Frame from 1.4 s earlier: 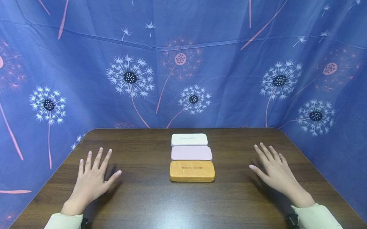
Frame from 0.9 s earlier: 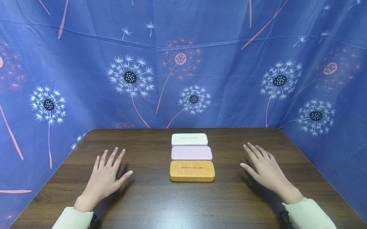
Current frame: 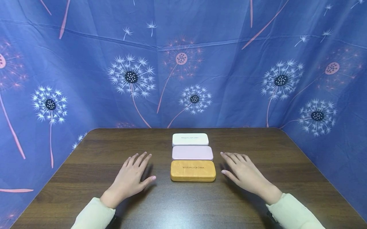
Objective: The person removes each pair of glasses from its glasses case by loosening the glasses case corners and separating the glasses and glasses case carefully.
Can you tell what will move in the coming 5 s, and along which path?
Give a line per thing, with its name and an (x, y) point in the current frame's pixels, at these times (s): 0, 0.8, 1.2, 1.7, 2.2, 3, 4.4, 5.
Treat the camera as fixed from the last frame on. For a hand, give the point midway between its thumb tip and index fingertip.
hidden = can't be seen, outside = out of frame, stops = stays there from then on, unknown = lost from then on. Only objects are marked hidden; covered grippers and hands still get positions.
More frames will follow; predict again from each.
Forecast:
orange glasses case: (193, 170) (193, 170) (193, 170) (193, 170) (194, 170) (193, 172) (190, 177) (190, 177)
left hand: (155, 167) (173, 173) (177, 172) (178, 171) (178, 171) (176, 173) (174, 178) (175, 179)
right hand: (226, 164) (215, 172) (212, 172) (212, 172) (212, 171) (211, 174) (208, 179) (206, 178)

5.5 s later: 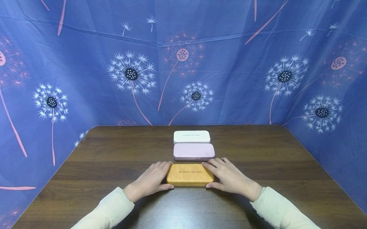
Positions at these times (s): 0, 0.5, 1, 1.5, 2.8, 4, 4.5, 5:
right hand: (208, 177) (208, 177) (208, 176) (208, 175) (207, 168) (211, 156) (209, 154) (202, 161)

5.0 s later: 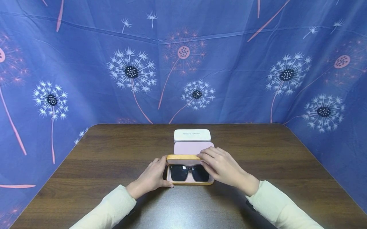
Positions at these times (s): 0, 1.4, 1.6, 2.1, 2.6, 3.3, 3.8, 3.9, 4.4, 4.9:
right hand: (203, 161) (197, 173) stops

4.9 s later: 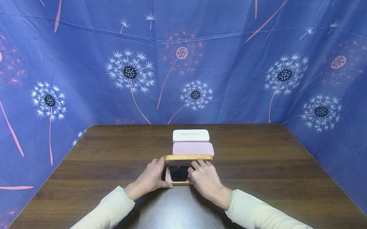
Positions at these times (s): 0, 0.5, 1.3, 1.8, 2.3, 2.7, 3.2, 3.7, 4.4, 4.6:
black sunglasses: (186, 174) (188, 173) (202, 174) (213, 174) (224, 171) (230, 168) (233, 163) (235, 156) (236, 153) (236, 153)
right hand: (195, 175) (197, 173) (212, 173) (222, 170) (233, 167) (240, 164) (242, 158) (245, 153) stops

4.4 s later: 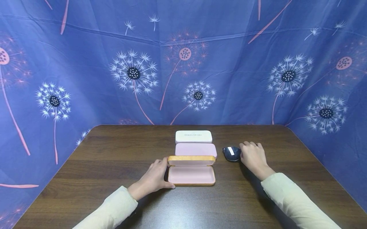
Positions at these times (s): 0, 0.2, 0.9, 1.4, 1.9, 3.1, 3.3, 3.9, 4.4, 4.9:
right hand: (248, 152) (248, 153) (248, 154) (245, 151) (233, 149) (211, 159) (211, 159) (210, 160) stops

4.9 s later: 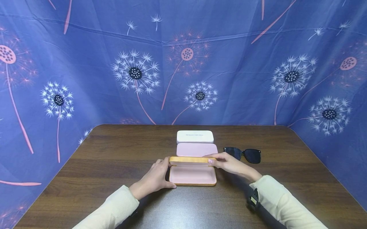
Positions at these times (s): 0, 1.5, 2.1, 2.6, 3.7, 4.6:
orange glasses case: (193, 171) (193, 173) (193, 174) (193, 174) (193, 174) (176, 170)
left hand: (177, 176) (177, 176) (178, 176) (178, 177) (178, 177) (162, 172)
right hand: (209, 161) (209, 171) (209, 179) (209, 179) (211, 177) (194, 173)

